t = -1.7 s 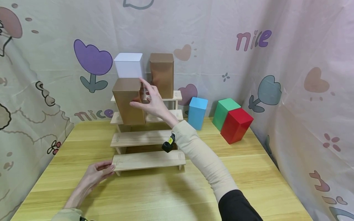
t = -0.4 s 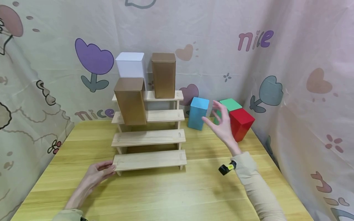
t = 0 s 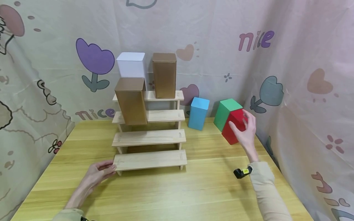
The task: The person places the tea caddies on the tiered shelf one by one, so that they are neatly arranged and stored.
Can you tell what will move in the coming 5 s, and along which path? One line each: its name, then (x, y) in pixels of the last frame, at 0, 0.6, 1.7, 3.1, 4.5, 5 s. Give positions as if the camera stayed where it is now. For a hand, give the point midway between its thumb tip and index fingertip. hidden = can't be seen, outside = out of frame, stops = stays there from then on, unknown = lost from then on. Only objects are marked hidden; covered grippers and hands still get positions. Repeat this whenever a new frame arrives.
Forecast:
red tea caddy: (237, 126) (238, 126) (238, 126) (235, 125) (220, 114) (209, 110)
right hand: (235, 117) (244, 123) (243, 122) (242, 120) (228, 108) (217, 102)

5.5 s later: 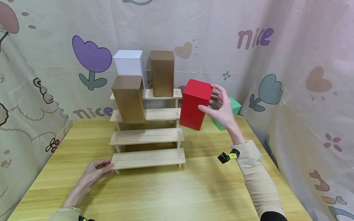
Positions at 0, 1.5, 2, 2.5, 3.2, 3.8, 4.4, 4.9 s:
red tea caddy: (195, 104) (167, 101) (165, 100) stops
right hand: (203, 95) (173, 89) (170, 87) (167, 86) stops

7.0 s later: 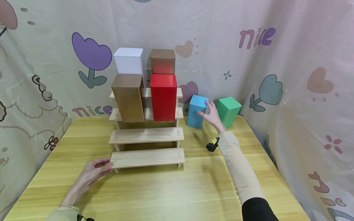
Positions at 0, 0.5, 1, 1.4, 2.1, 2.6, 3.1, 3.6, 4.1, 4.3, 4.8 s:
blue tea caddy: (197, 111) (197, 112) (198, 116) (199, 116) (199, 117) (200, 117) (201, 117) (203, 117) (203, 117) (203, 117) (202, 120)
right hand: (199, 105) (200, 108) (200, 113) (200, 114) (200, 111) (201, 111) (203, 111) (206, 111) stops

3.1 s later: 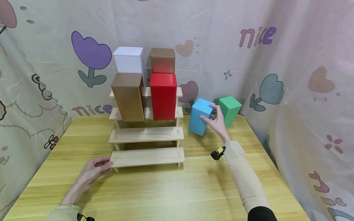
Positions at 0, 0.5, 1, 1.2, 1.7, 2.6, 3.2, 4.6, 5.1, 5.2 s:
blue tea caddy: (201, 117) (203, 117) (203, 117) (203, 117) (201, 120) (162, 139) (140, 147) (129, 147) stops
right hand: (203, 110) (206, 110) (206, 110) (207, 110) (206, 111) (165, 133) (142, 142) (129, 142) stops

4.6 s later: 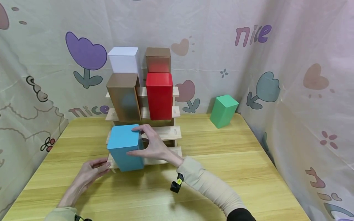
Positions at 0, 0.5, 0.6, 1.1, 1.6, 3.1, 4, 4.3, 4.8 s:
right hand: (126, 143) (124, 143) (124, 143) (124, 143) (124, 143) (134, 139) (217, 110) (224, 108) (224, 107)

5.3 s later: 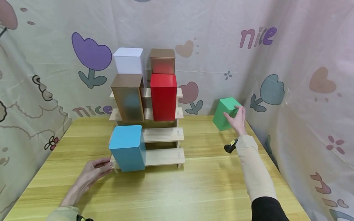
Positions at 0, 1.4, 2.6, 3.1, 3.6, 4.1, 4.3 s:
green tea caddy: (226, 114) (220, 121) (211, 115) (206, 115) (197, 121) (185, 130) (181, 134)
right hand: (228, 109) (224, 117) (220, 110) (216, 109) (207, 115) (193, 125) (188, 128)

